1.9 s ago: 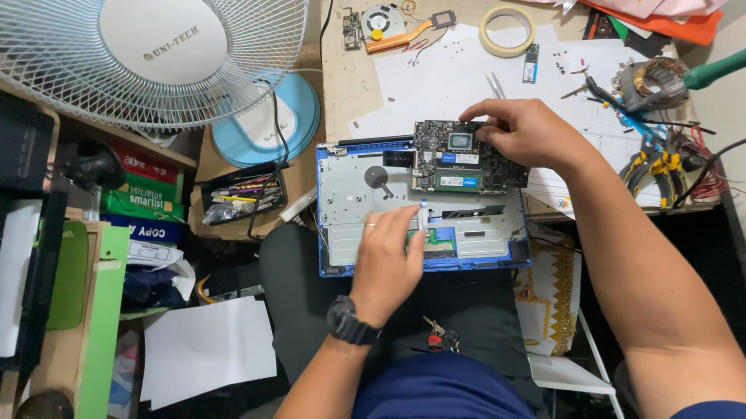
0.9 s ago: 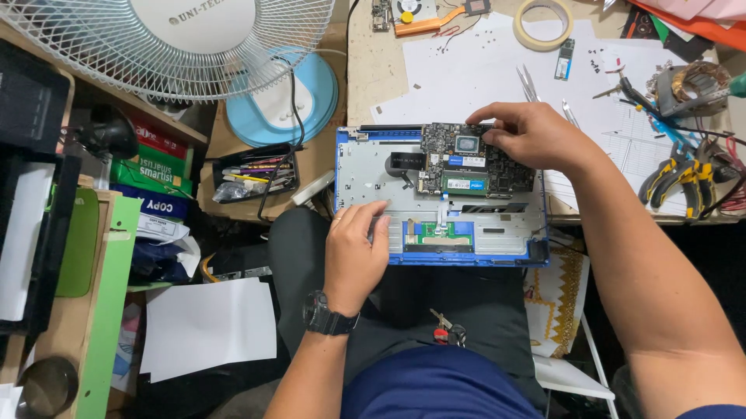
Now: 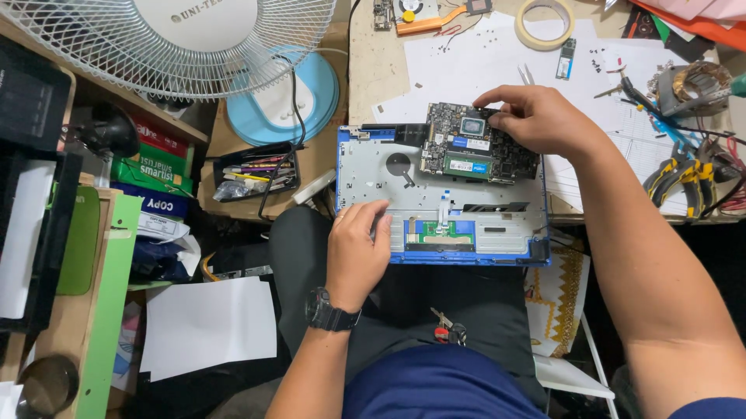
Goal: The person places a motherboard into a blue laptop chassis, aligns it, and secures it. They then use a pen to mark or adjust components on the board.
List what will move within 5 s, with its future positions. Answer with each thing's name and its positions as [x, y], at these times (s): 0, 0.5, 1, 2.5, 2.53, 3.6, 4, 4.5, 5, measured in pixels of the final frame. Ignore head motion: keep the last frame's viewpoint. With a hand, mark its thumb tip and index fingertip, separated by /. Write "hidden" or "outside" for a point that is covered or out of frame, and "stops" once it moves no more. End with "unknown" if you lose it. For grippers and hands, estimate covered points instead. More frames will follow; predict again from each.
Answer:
black laptop motherboard: [479, 144] [472, 157] [476, 158] [484, 171] [484, 170] [487, 177] [486, 176] [487, 176] [476, 179]
left hand: [387, 218]/[386, 204] [388, 218]/[387, 203] [387, 218]/[386, 204] [392, 220]/[390, 206] [392, 220]/[390, 206] [388, 219]/[388, 202] [389, 221]/[389, 204] [394, 215]/[392, 200] [405, 207]/[400, 195]
right hand: [490, 125]/[476, 108] [481, 137]/[466, 122] [484, 137]/[468, 121] [497, 148]/[479, 129] [497, 148]/[479, 130] [500, 157]/[484, 141] [495, 155]/[483, 139] [496, 149]/[486, 138] [494, 154]/[487, 132]

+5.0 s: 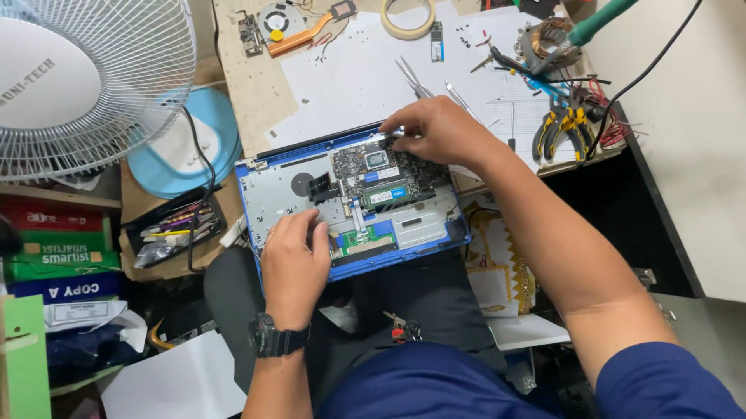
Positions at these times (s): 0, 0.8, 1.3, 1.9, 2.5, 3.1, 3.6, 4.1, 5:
black laptop motherboard: [388, 175] [404, 164] [403, 164] [404, 167] [403, 169] [403, 168] [403, 160] stops
left hand: [323, 224]/[316, 214] [352, 145]/[347, 140] [350, 146]/[347, 143] [352, 146]/[348, 145] [352, 148]/[347, 146] [351, 147]/[346, 147] [347, 142]/[343, 142] stops
right hand: [397, 145]/[383, 126] [461, 191]/[460, 173] [459, 192]/[458, 175] [455, 193]/[458, 180] [457, 184]/[459, 178] [457, 182]/[458, 177] [469, 179]/[461, 165] [465, 182]/[458, 165] [467, 191]/[455, 167]

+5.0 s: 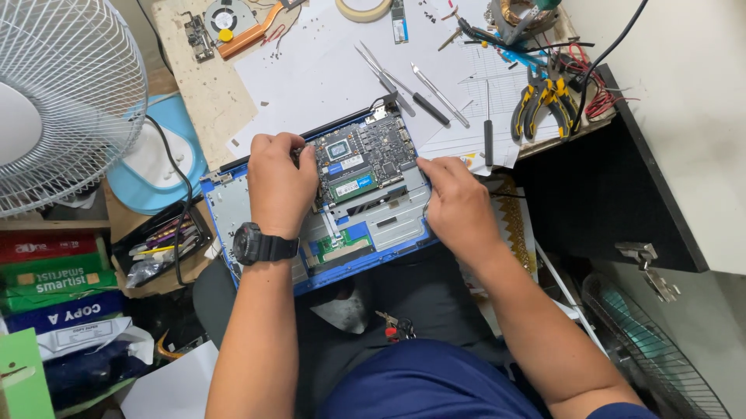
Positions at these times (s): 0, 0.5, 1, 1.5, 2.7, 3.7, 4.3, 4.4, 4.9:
left hand: [308, 148]/[301, 147] [329, 170]/[322, 157] [327, 173]/[318, 155] [327, 181]/[315, 162] [334, 205]/[316, 179] [340, 207]/[328, 177] [341, 212]/[330, 182] stops
right hand: [438, 183]/[422, 160] [437, 178]/[412, 152] [423, 148]/[396, 118] [427, 147]/[394, 120] [421, 171]/[387, 147] [416, 183]/[374, 158] stops

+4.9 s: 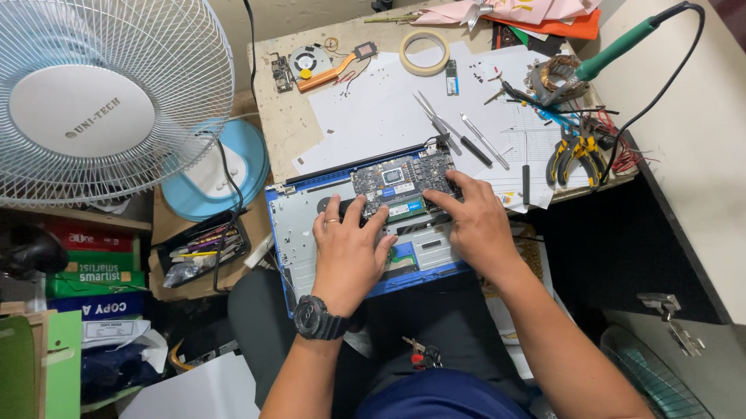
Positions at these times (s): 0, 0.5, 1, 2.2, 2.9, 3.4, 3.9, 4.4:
black-handled precision screwdriver: [526, 179] [526, 179] [526, 179] [534, 177] [402, 81] [380, 72] [385, 81] hidden
left hand: [391, 239]/[386, 209] [387, 239]/[383, 210] [355, 247]/[344, 213] [425, 242]/[419, 207] [394, 302]/[389, 276] [377, 303]/[369, 279] stops
right hand: [459, 218]/[428, 192] [464, 218]/[428, 192] [470, 214]/[437, 192] [527, 191]/[539, 176] [400, 50]/[401, 49] [382, 78]/[381, 76] [388, 87]/[395, 85] [392, 82]/[402, 83]

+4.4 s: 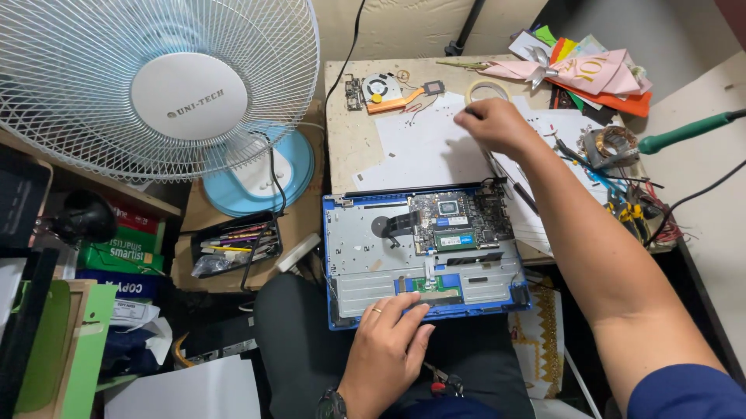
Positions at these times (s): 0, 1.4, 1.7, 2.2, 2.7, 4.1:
right hand: [458, 122]/[464, 124] [464, 124]/[471, 116] [462, 124]/[469, 117] [462, 125]/[469, 116] [461, 123]/[466, 116] [472, 129]/[477, 122]

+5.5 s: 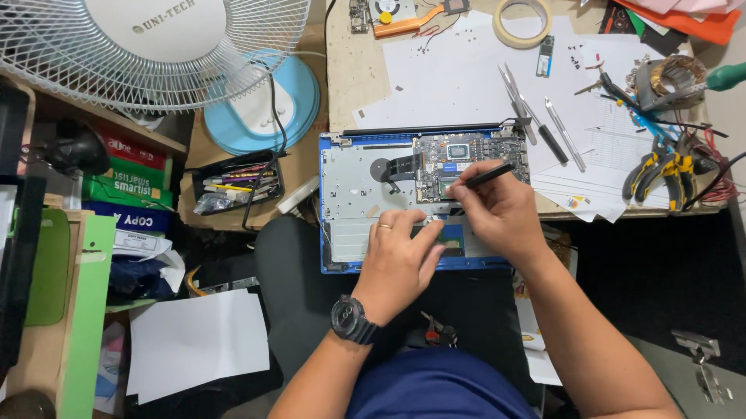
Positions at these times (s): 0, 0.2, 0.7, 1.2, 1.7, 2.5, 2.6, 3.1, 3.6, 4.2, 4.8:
black-handled precision screwdriver: [483, 178] [472, 183] [466, 184] [449, 188] [445, 184] [428, 182] [427, 181] [480, 132] [498, 12] [456, 39] [455, 42]
left hand: [440, 251]/[441, 224] [439, 251]/[439, 225] [438, 251]/[438, 225] [439, 245]/[439, 220] [421, 195]/[428, 184] [421, 205]/[438, 192] [421, 203]/[435, 195] stops
right hand: [459, 190]/[464, 178] [451, 193]/[454, 183] [447, 194]/[450, 185] [433, 196]/[438, 174] [426, 193]/[452, 153] [440, 191]/[425, 161] [439, 193]/[425, 162] [457, 153]/[460, 140] [501, 29]/[493, 25] [478, 42]/[478, 44] [467, 51]/[479, 47]

